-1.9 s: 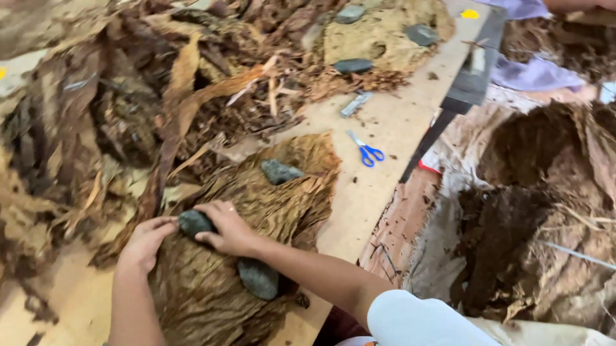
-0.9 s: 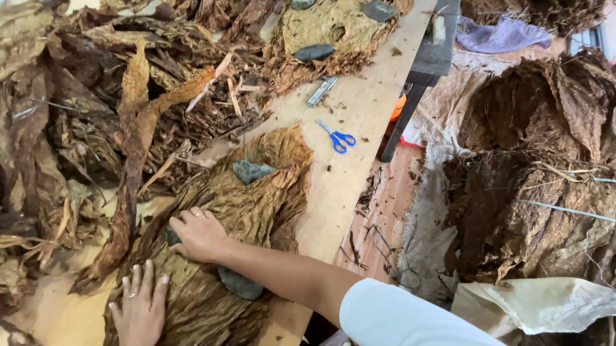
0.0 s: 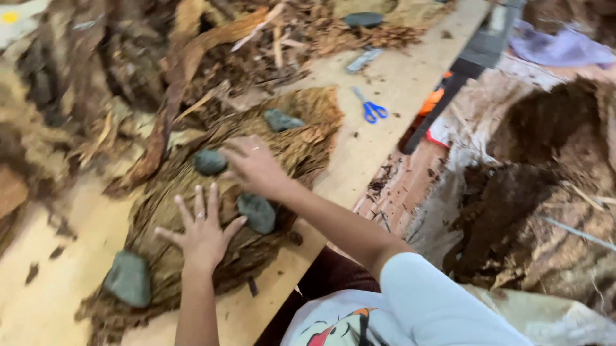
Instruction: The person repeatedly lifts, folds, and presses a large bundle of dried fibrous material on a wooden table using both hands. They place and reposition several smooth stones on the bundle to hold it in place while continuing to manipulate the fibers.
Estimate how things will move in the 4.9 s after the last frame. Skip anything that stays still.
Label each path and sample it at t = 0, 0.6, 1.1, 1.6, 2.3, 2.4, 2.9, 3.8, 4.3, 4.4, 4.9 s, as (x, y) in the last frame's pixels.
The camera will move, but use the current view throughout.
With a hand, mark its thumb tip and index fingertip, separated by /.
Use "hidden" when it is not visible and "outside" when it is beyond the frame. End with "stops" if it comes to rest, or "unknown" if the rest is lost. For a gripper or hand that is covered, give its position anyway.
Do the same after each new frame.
elongated grey-green stone: (282, 120) (282, 120) (275, 117) (285, 100) (258, 150) (256, 152) (265, 148) (288, 123) (287, 126) (287, 126) (297, 126)
left hand: (243, 217)/(215, 187) (240, 201)/(227, 182) (262, 141)/(262, 140) (275, 139)/(269, 133) (279, 121)/(278, 118) (275, 119)/(275, 115) (277, 112)/(276, 111) (282, 174)/(286, 167) (301, 178)/(302, 177) (304, 183)/(302, 174) (272, 215)/(273, 203)
right hand: (221, 177)/(219, 151) (322, 141)/(320, 133) (276, 125)/(279, 111) (278, 116)/(293, 95) (253, 169)/(259, 137) (254, 171)/(257, 145) (262, 164)/(263, 148) (284, 135)/(283, 115) (285, 141)/(278, 116) (286, 141)/(280, 118) (282, 204)/(276, 196)

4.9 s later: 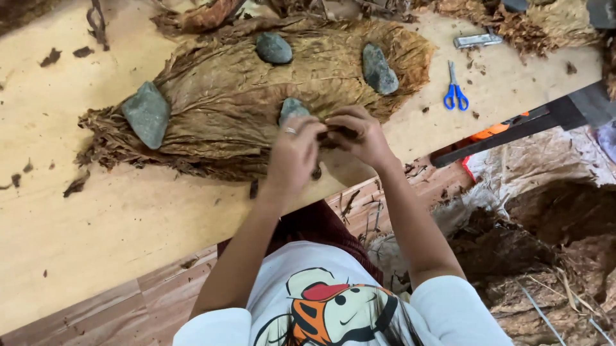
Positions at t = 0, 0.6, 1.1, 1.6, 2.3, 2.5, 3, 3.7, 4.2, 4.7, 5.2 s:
oval grey-green stone: (293, 112) (293, 112) (293, 112) (292, 123) (298, 128) stops
long orange-brown tobacco leaf: (214, 13) (214, 13) (214, 13) (214, 13) (214, 13) (214, 13) outside outside (312, 10) (311, 42) (322, 66)
narrow yellow-brown tobacco leaf: hidden hidden hidden hidden outside outside outside outside outside (329, 13) outside
left hand: (314, 139)/(323, 128) (300, 147)/(295, 110) (278, 176)/(274, 153) (242, 148)/(243, 149) (283, 146)/(267, 103) (278, 160)/(260, 107) outside outside (238, 36)/(242, 14) (235, 21)/(233, 28) (226, 0)/(229, 10)
right hand: (326, 135)/(326, 123) (329, 140)/(327, 141) (331, 147)/(326, 143) (284, 136)/(292, 108) (288, 149)/(295, 120) (290, 154)/(297, 120) (302, 151)/(314, 118) (343, 110)/(348, 90) (405, 8)/(364, 24) (367, 57)/(356, 56) (370, 77)/(360, 78)

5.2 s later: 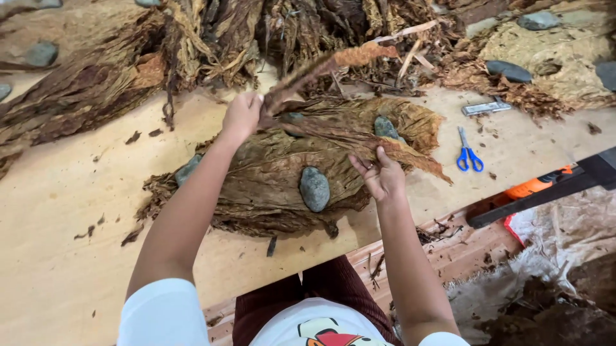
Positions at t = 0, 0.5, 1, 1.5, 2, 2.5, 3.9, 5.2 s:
long orange-brown tobacco leaf: (342, 137) (323, 146) (339, 145) (317, 180) (300, 187) (280, 206) (292, 193) (298, 208)
narrow yellow-brown tobacco leaf: (308, 73) (300, 77) (294, 90) stops
left hand: (261, 97)/(263, 103) (261, 77)/(257, 71) (303, 147)/(308, 135) (255, 206)/(260, 190) (213, 226)/(219, 211) (331, 178)/(330, 172) (290, 150)/(300, 155) (296, 152)/(302, 155)
right hand: (381, 147)/(373, 147) (391, 154)/(386, 155) (412, 160)/(406, 164) (369, 168)/(376, 179) (338, 184)/(343, 191) (309, 195)/(319, 194) (338, 194)/(345, 195) (354, 186)/(360, 192)

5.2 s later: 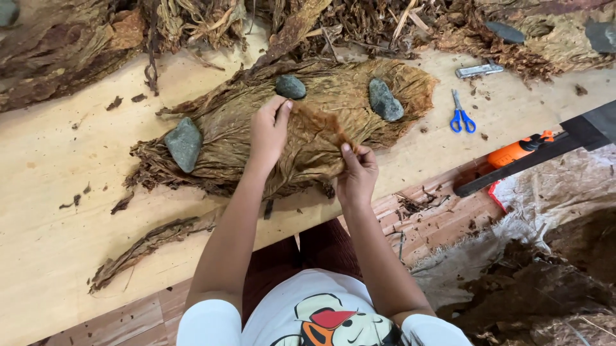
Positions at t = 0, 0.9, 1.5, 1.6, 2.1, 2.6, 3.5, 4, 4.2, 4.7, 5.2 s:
long orange-brown tobacco leaf: (294, 159) (314, 151) (313, 155) (317, 154) (319, 147) (297, 139) (297, 121) (303, 130) (305, 130) (298, 123) (278, 132)
left hand: (289, 104)/(295, 107) (314, 108)/(318, 116) (304, 111)/(317, 102) (315, 114)/(323, 110) (311, 106)/(307, 97) (281, 127)/(278, 111) (245, 90)/(248, 86) (283, 137)/(271, 128) (287, 139)/(277, 144) (262, 116)/(262, 115) (246, 101)/(238, 100)
right hand: (348, 142)/(354, 148) (381, 131)/(376, 131) (357, 142)/(360, 142) (364, 140)/(363, 142) (381, 132)/(375, 138) (330, 139)/(333, 136) (343, 144)/(352, 150) (335, 142)/(373, 122) (314, 157)/(313, 146) (313, 154)/(310, 151) (325, 173)/(323, 172)

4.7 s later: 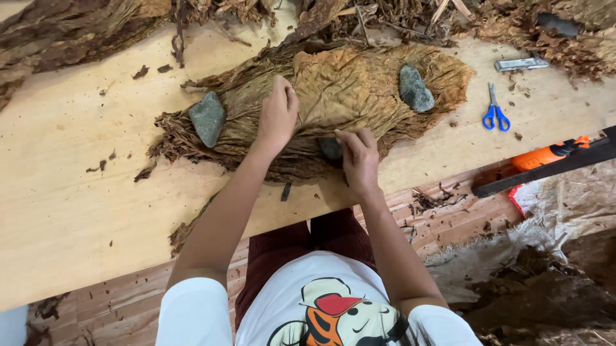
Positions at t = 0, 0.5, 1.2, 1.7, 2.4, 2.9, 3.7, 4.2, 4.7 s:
long orange-brown tobacco leaf: (327, 104) (305, 112) (297, 111) (301, 117) (314, 111) (304, 112) (294, 118) (281, 123) (279, 125)
left hand: (291, 94)/(290, 93) (274, 78)/(266, 76) (256, 68)/(260, 76) (264, 66)/(260, 63) (300, 86)/(290, 83) (278, 109)/(268, 111) (258, 133)/(244, 120) (212, 111)/(208, 94) (216, 144)/(220, 119)
right hand: (339, 138)/(336, 134) (349, 158)/(348, 157) (350, 169)/(344, 170) (355, 173)/(349, 174) (296, 141)/(294, 108) (295, 139)/(294, 107) (295, 136)/(294, 105) (290, 136)/(294, 104) (289, 136)/(293, 103)

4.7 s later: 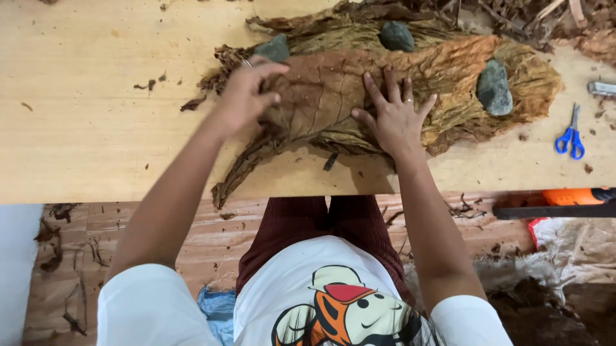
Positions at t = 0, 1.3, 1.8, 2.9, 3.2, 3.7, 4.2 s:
long orange-brown tobacco leaf: (346, 94) (348, 96) (338, 95) (420, 62) (446, 51) (409, 57) (416, 67)
left hand: (277, 98)/(289, 71) (260, 146)/(259, 140) (208, 120)/(212, 120) outside (330, 20)/outside (406, 105)/(412, 96) (388, 133)/(390, 135)
right hand: (351, 109)/(365, 74) (352, 110)/(364, 75) (348, 108)/(364, 74) outside (427, 98)/(426, 92) (436, 89)/(432, 73) (399, 115)/(416, 70)

